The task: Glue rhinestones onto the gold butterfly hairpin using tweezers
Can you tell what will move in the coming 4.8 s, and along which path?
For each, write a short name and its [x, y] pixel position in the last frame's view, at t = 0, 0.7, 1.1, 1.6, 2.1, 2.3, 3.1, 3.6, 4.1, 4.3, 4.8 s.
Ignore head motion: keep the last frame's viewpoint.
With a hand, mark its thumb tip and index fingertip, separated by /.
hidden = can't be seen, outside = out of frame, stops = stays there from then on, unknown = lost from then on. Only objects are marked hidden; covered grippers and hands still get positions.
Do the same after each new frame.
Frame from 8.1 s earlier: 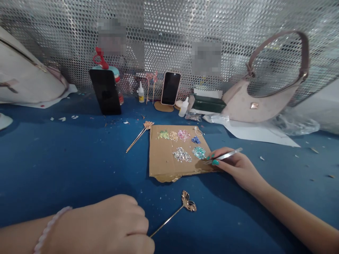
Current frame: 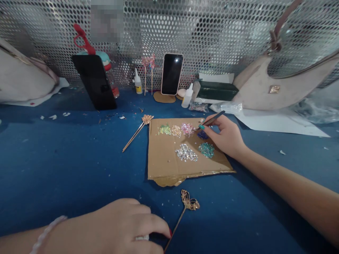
metal tweezers: [210, 121] [213, 119] [214, 119] [210, 122] [210, 122] [210, 122] [208, 125] [206, 126] [203, 124] [204, 124] [206, 122]
gold butterfly hairpin: [184, 211] [183, 211] [183, 211] [184, 211] [183, 211] [183, 211] [184, 212] [182, 214] [183, 223] [182, 225] [184, 230]
small white glue bottle: [142, 238] [142, 238] [142, 238] [142, 238] [142, 238] [142, 238] [143, 237] [146, 241] outside stops

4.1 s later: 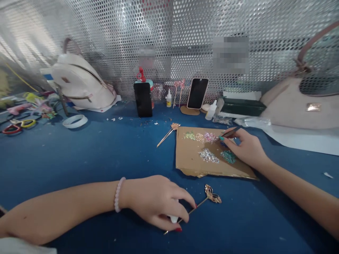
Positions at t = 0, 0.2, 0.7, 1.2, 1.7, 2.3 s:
left hand: [181, 232]/[185, 222] [181, 228]/[184, 220] [180, 225]/[185, 221] [179, 220]/[189, 217] stops

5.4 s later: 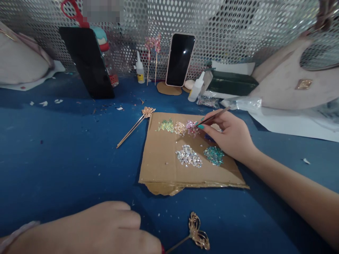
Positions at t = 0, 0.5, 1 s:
metal tweezers: [212, 117] [211, 118] [220, 121]
right hand: [202, 126]/[202, 122] [202, 125]/[202, 121] [208, 129]/[209, 123]

